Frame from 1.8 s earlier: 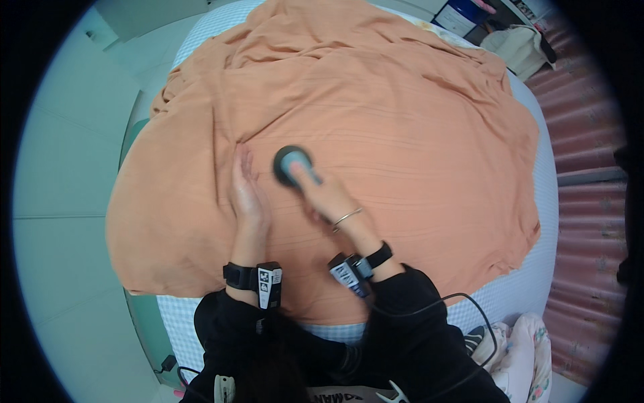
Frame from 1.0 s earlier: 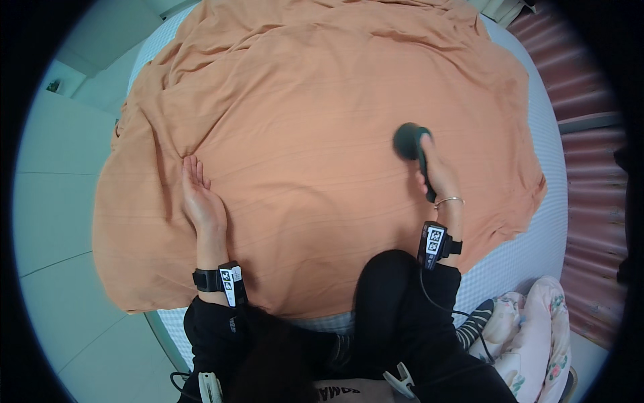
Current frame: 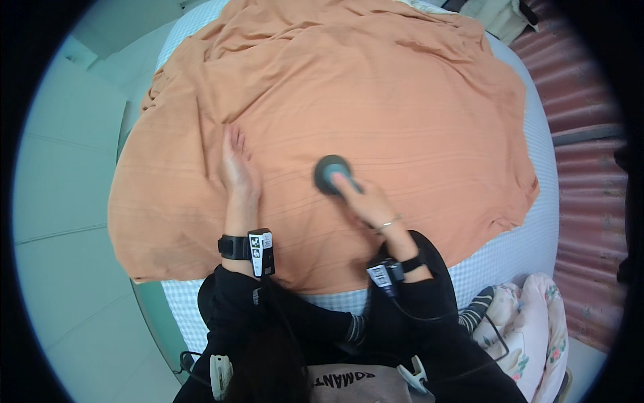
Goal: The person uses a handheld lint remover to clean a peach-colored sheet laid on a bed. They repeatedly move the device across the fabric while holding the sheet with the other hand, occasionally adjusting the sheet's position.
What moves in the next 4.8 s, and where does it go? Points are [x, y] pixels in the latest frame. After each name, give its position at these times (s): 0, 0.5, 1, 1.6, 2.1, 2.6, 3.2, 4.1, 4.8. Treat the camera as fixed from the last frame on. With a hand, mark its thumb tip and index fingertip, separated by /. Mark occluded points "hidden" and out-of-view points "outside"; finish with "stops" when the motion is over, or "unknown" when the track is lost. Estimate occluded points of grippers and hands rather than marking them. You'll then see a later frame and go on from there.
dark green handheld lint remover: [334, 176] [426, 167] [442, 182] [451, 154] [425, 120] [432, 109] [436, 105] [483, 152] [486, 178]
left hand: [224, 133]/[230, 125] [316, 150]/[311, 133] [343, 192]/[345, 162] [343, 193]/[346, 163] [345, 195]/[348, 165] [350, 195]/[352, 168] unknown
right hand: [338, 176]/[344, 200] [436, 162]/[428, 189] [451, 182]/[440, 204] [461, 150]/[450, 172] [437, 111]/[431, 138] [439, 100]/[436, 128] [444, 95]/[439, 122] [488, 144]/[478, 164] [492, 171]/[479, 187]

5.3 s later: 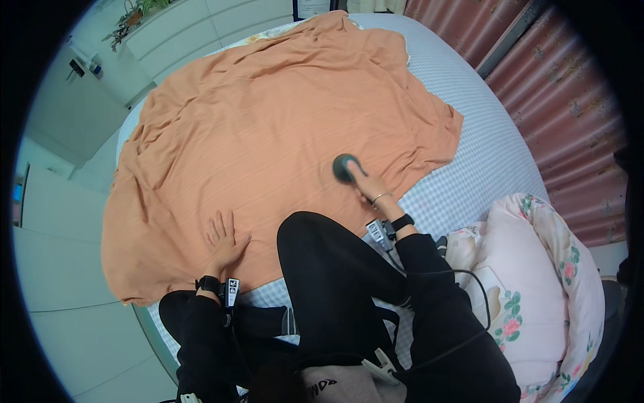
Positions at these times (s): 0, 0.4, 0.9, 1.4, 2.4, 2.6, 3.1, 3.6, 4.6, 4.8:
dark green handheld lint remover: [347, 169] [338, 169] [299, 135] [239, 125] [218, 122] [197, 134] [232, 106] [252, 123] [270, 104] [257, 95]
right hand: [350, 163]/[354, 183] [339, 163]/[345, 183] [299, 123]/[307, 145] [237, 116]/[248, 134] [217, 115]/[226, 133] [195, 128]/[208, 144] [231, 96]/[238, 115] [252, 115]/[264, 132] [270, 94]/[282, 111] [257, 86]/[265, 104]

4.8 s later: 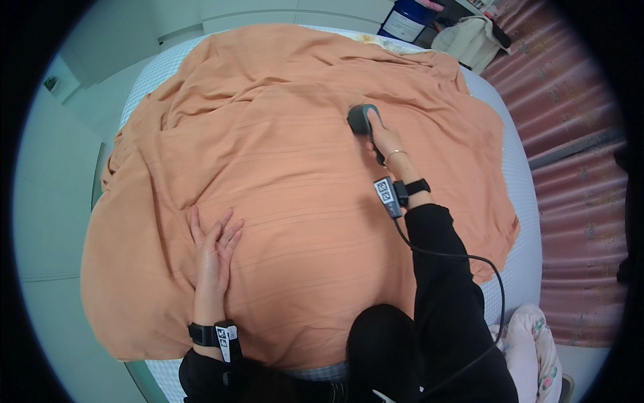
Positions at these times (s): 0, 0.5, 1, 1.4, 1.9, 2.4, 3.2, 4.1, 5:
dark green handheld lint remover: [364, 121] [399, 125] [405, 123] [400, 120] [413, 129] [392, 135] [382, 150] [401, 164] [398, 167]
right hand: [372, 111]/[367, 136] [409, 109]/[398, 130] [415, 109]/[405, 130] [407, 107]/[395, 130] [424, 117]/[414, 139] [401, 125]/[399, 152] [394, 141]/[391, 167] [413, 155]/[407, 178] [410, 158]/[404, 183]

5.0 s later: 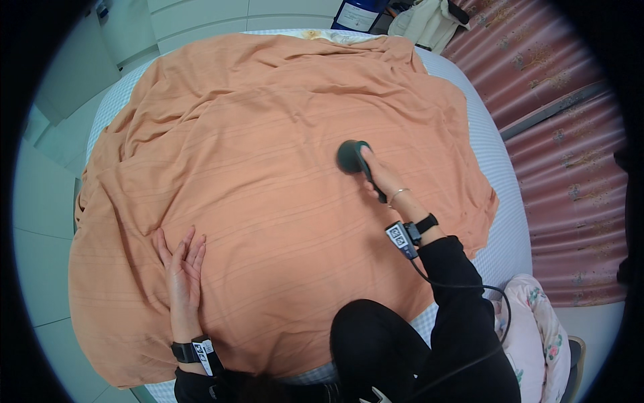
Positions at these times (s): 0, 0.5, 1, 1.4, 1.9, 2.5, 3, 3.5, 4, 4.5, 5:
dark green handheld lint remover: [355, 158] [411, 162] [338, 147] [330, 126] [283, 195] [227, 125] [279, 128] [296, 104] [356, 157] [477, 242] [448, 231]
right hand: [366, 147]/[364, 174] [422, 152]/[418, 176] [346, 137]/[348, 163] [338, 116]/[337, 143] [290, 191]/[304, 216] [230, 114]/[237, 141] [285, 116]/[288, 143] [302, 89]/[302, 117] [367, 152]/[364, 178] [466, 243]/[467, 246] [433, 234]/[440, 230]

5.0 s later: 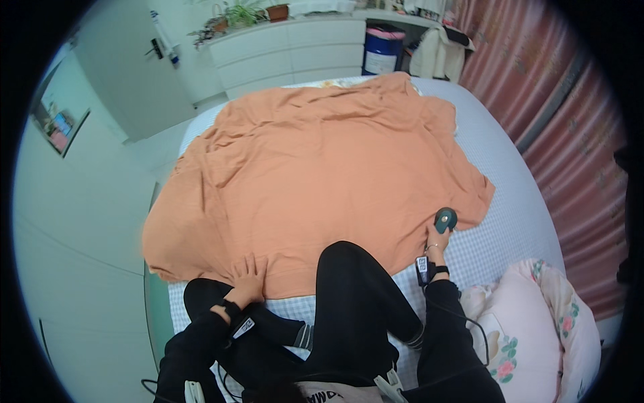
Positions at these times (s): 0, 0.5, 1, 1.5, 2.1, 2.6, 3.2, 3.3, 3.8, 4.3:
dark green handheld lint remover: [445, 220] [436, 216] [461, 227] [472, 253] [501, 225] [390, 115] [399, 113] [403, 103] [373, 88] [356, 70]
peach-colored sheet: [317, 181] [318, 168] [313, 188] [313, 208] [313, 185] [306, 173] [309, 168] [311, 166] [312, 170] [303, 170]
left hand: [262, 301]/[263, 259] [228, 241]/[229, 237] [221, 273]/[224, 268] [258, 327]/[258, 323] [250, 197]/[244, 183] [224, 161]/[221, 161] [229, 152]/[231, 139] [219, 137]/[223, 131] [248, 132]/[247, 124] [241, 101]/[241, 102]
right hand: [428, 221]/[439, 222] [429, 229]/[434, 226] [453, 242]/[459, 238] [468, 263]/[471, 261] [489, 232]/[497, 231] [385, 126]/[393, 120] [400, 123]/[405, 116] [402, 115]/[407, 108] [371, 100]/[376, 95] [354, 82]/[360, 76]

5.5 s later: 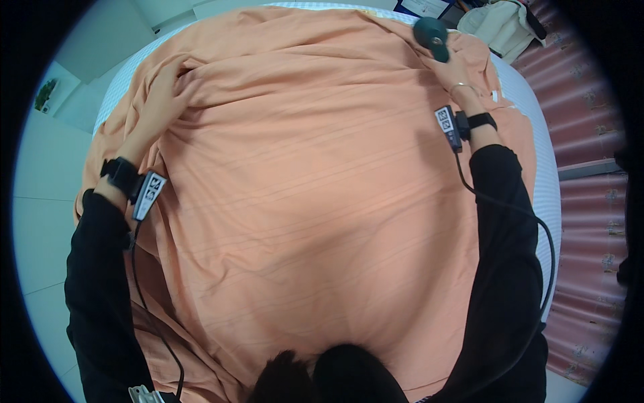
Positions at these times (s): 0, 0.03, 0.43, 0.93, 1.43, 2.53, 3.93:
dark green handheld lint remover: [432, 37] [420, 34] [379, 17] [470, 97] [494, 146] [481, 304] [497, 321]
peach-colored sheet: [312, 181] [312, 181] [306, 181] [317, 183] [331, 190] [320, 232] [301, 274]
left hand: [189, 86]/[190, 68] [199, 80]/[200, 62] [198, 52]/[201, 58] [210, 105]/[205, 79] [202, 116]/[189, 90] outside/[236, 373] outside
right hand: [422, 60]/[431, 53] [409, 56]/[419, 49] [383, 44]/[385, 36] [467, 122]/[468, 115] [483, 162]/[490, 161] [465, 313]/[476, 308] [493, 321]/[505, 316]

